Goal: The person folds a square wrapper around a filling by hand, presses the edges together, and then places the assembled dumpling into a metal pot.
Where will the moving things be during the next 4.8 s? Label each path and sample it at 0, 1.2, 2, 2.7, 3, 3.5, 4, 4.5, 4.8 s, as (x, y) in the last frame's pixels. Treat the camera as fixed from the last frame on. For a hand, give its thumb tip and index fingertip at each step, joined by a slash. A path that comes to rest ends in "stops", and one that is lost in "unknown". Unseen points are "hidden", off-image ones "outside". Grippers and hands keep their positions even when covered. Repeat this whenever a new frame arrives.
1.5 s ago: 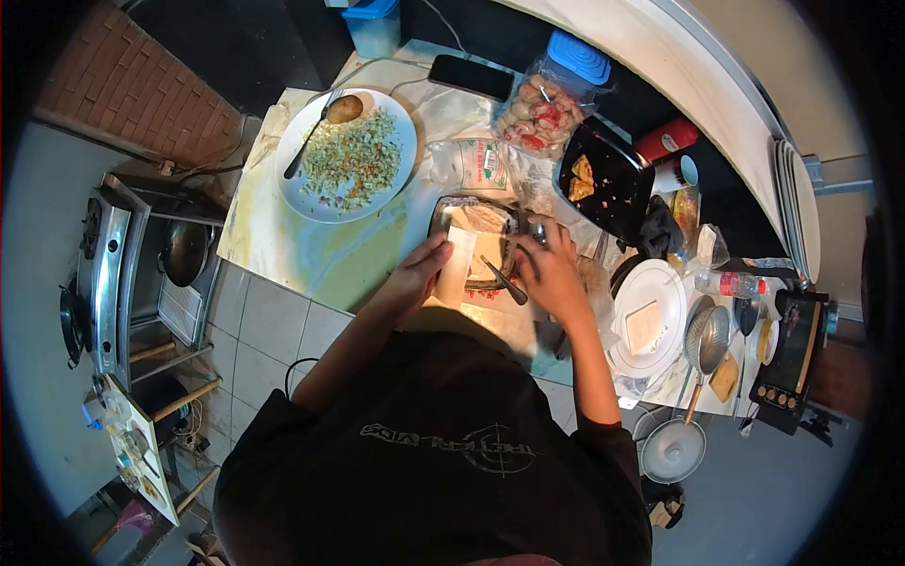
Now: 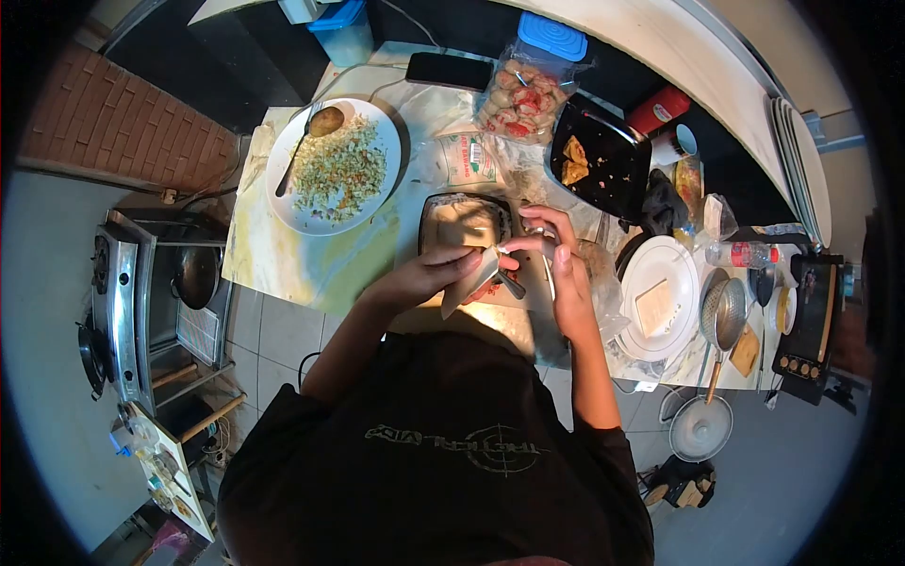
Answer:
pale dumpling wrapper: (471, 283) (477, 295) (494, 297) (495, 285) (497, 285) (499, 294) (495, 279) (494, 283) (485, 266)
left hand: (480, 255)/(505, 259) (480, 275)/(492, 269) (507, 290)/(511, 278) (507, 286)/(500, 274) (505, 282)/(499, 278) (506, 283)/(504, 283) (494, 274)/(496, 264) (500, 277)/(503, 265) (489, 259)/(508, 246)
right hand: (565, 243)/(509, 249) (543, 279)/(515, 270) (516, 272)/(538, 221) (515, 272)/(541, 224) (512, 271)/(533, 224) (511, 269)/(532, 224) (523, 267)/(537, 227) (511, 261)/(521, 227) (520, 248)/(540, 214)

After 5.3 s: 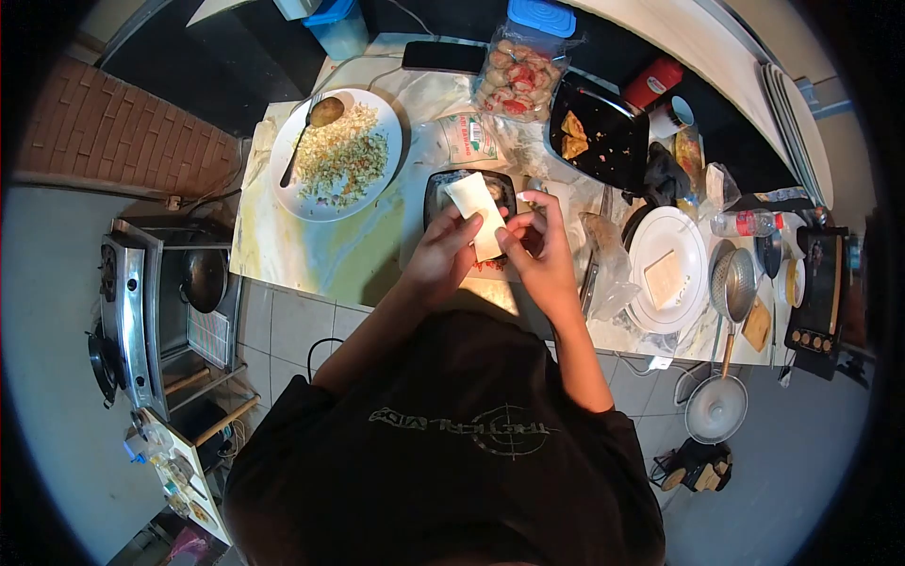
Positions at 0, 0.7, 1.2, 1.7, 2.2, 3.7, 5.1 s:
pale dumpling wrapper: (478, 215) (483, 227) (495, 221) (504, 239) (499, 241) (498, 242) (482, 244)
left hand: (477, 218)/(495, 199) (496, 250)/(501, 222) (488, 233)/(489, 210) (493, 252)/(494, 238) (500, 245)/(504, 225) (500, 234)/(503, 221) (479, 252)/(486, 228)
right hand: (501, 236)/(520, 198) (509, 233)/(518, 194) (514, 227)/(535, 185) (515, 246)/(538, 200) (508, 241)/(531, 197) (514, 238)/(533, 195) (507, 256)/(508, 233)

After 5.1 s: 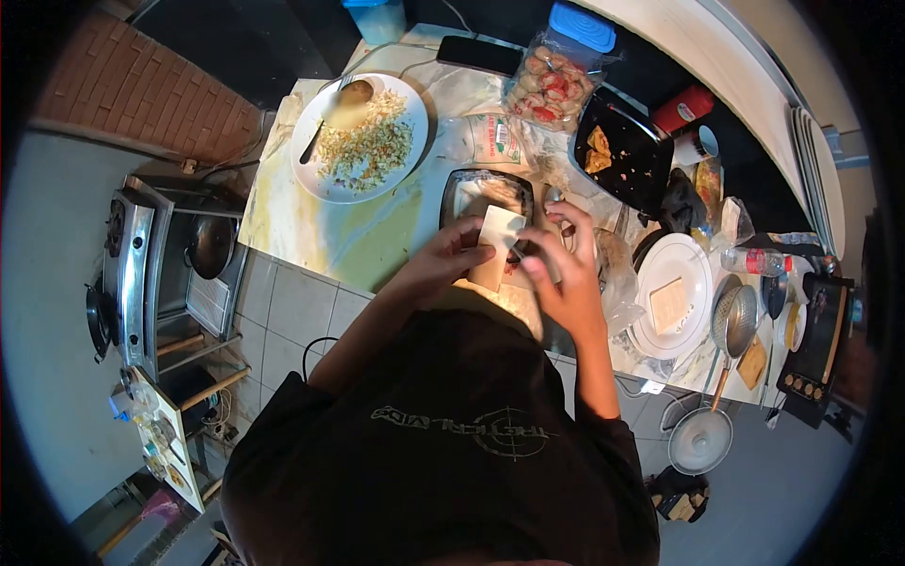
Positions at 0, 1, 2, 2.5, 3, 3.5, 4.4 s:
pale dumpling wrapper: (496, 246) (483, 249) (513, 223) (514, 235) (487, 238) (503, 223) (499, 246)
left hand: (492, 254)/(502, 231) (488, 252)/(487, 231) (511, 234)/(508, 202) (508, 249)/(515, 212) (486, 248)/(492, 215) (502, 225)/(507, 201) (489, 213)/(511, 208)
right hand: (520, 262)/(524, 239) (524, 231)/(526, 221) (533, 247)/(533, 219) (514, 270)/(513, 237) (494, 272)/(498, 237) (523, 221)/(546, 183) (527, 234)/(524, 204)

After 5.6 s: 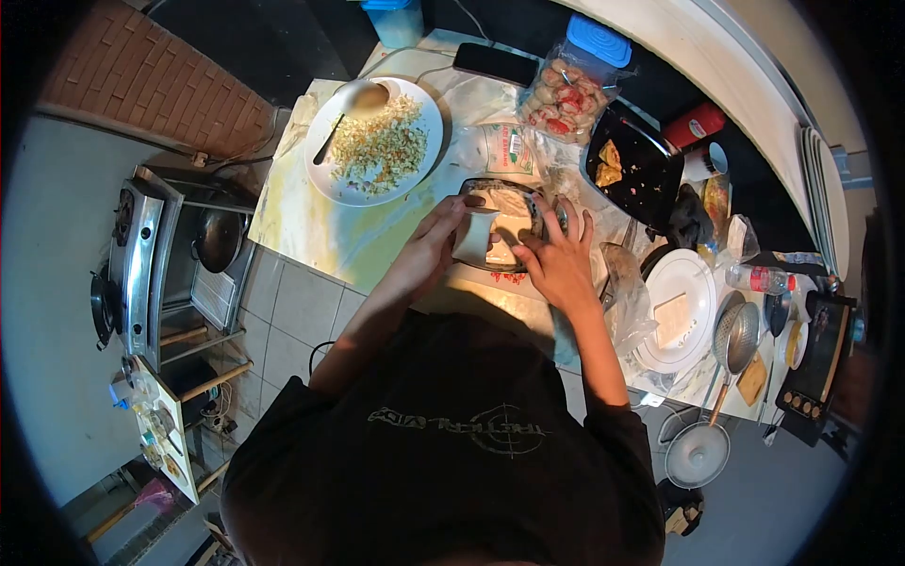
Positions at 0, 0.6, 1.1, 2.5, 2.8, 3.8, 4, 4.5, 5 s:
pale dumpling wrapper: (474, 238) (476, 244) (489, 242) (491, 251) (490, 252) (496, 252) (498, 247) stops
left hand: (456, 205)/(478, 194) (450, 200)/(489, 212) (472, 205)/(505, 206) (474, 211)/(510, 217) (477, 213)/(513, 220) (494, 243)/(502, 212) (496, 244)/(502, 208) (505, 244)/(503, 207) (505, 240)/(506, 221)
right hand: (516, 250)/(530, 239) (527, 246)/(541, 234) (510, 274)/(511, 233) (496, 279)/(506, 241) (488, 274)/(499, 237) (511, 290)/(505, 253) (520, 282)/(519, 249) (513, 247)/(538, 201) (515, 246)/(537, 201)

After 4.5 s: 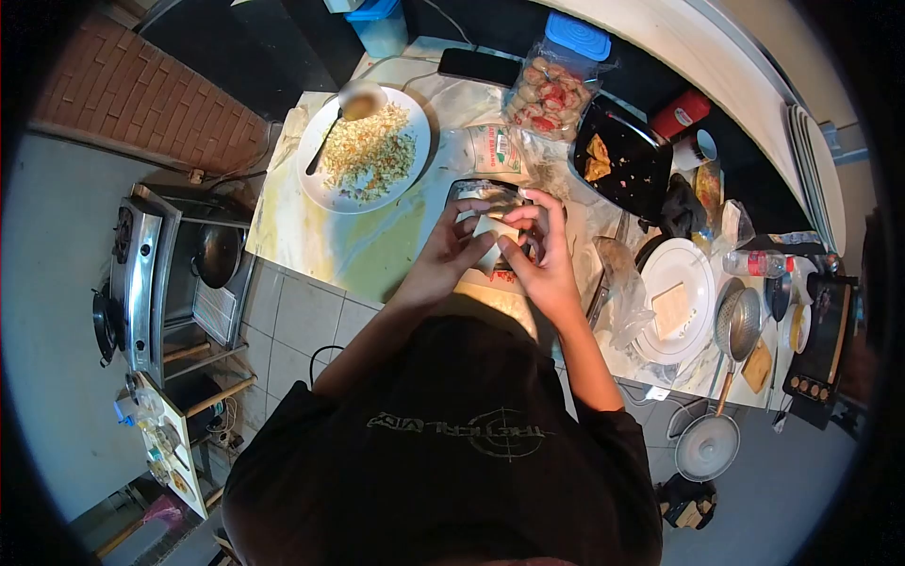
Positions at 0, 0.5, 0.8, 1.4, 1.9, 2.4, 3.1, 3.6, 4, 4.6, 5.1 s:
pale dumpling wrapper: (491, 241) (489, 241) (485, 238) (485, 239) (484, 242) (488, 246) (503, 286) (503, 287) (501, 283) (490, 272) (477, 257)
left hand: (492, 240)/(489, 204) (492, 236)/(493, 218) (493, 238)/(488, 215) (492, 240)/(492, 223) (491, 253)/(483, 210) (498, 254)/(495, 233) (503, 288)/(506, 271) (507, 295)/(513, 274) (504, 289)/(512, 271) (505, 278)/(507, 261) (483, 263)/(487, 249)
right hand: (501, 242)/(523, 195) (504, 241)/(522, 195) (499, 245)/(521, 197) (497, 243)/(519, 201) (498, 251)/(520, 200) (506, 255)/(533, 206) (521, 286)/(563, 261) (518, 291)/(550, 275) (520, 294)/(565, 283) (523, 303)/(516, 267) (592, 239)/(550, 230)

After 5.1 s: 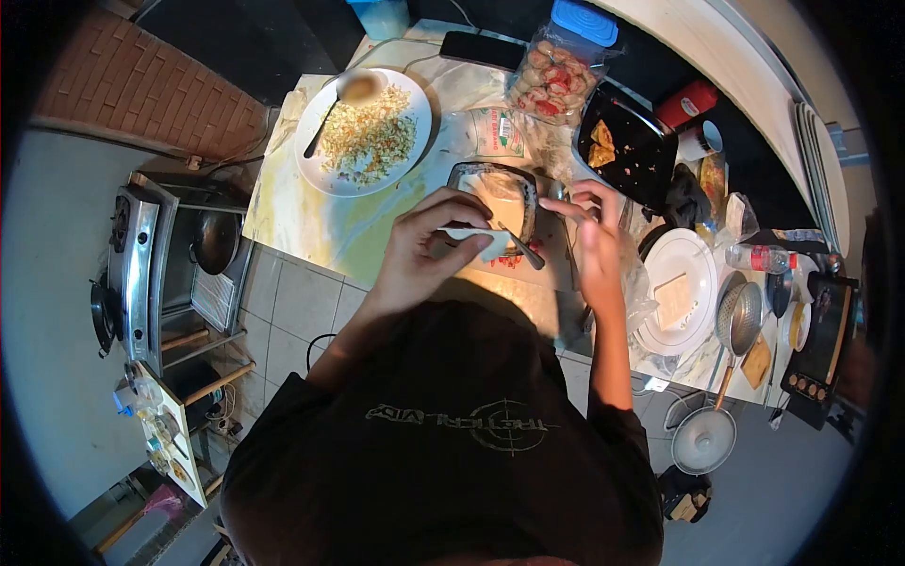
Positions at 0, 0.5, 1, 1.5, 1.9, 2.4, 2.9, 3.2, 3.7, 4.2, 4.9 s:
pale dumpling wrapper: (479, 241) (467, 233) (495, 251) (500, 246) (506, 224) (509, 231) (502, 242) (506, 242) (504, 241) (504, 246) (498, 266)
left hand: (485, 248)/(490, 233) (473, 232)/(474, 217) (499, 253)/(505, 240) (502, 242)/(499, 210) (505, 248)/(504, 218) (505, 246)/(509, 232) (496, 241)/(491, 242) (501, 240)/(499, 236) (498, 241)/(496, 227) (498, 239)/(502, 226) (478, 251)/(497, 244)
right hand: (598, 226)/(554, 215) (555, 239)/(558, 221) (524, 256)/(542, 216) (523, 248)/(549, 204) (532, 243)/(563, 209) (523, 240)/(549, 203) (511, 243)/(539, 196) (515, 243)/(539, 196) (509, 245)/(527, 202) (516, 243)/(527, 204) (527, 278)/(554, 249)

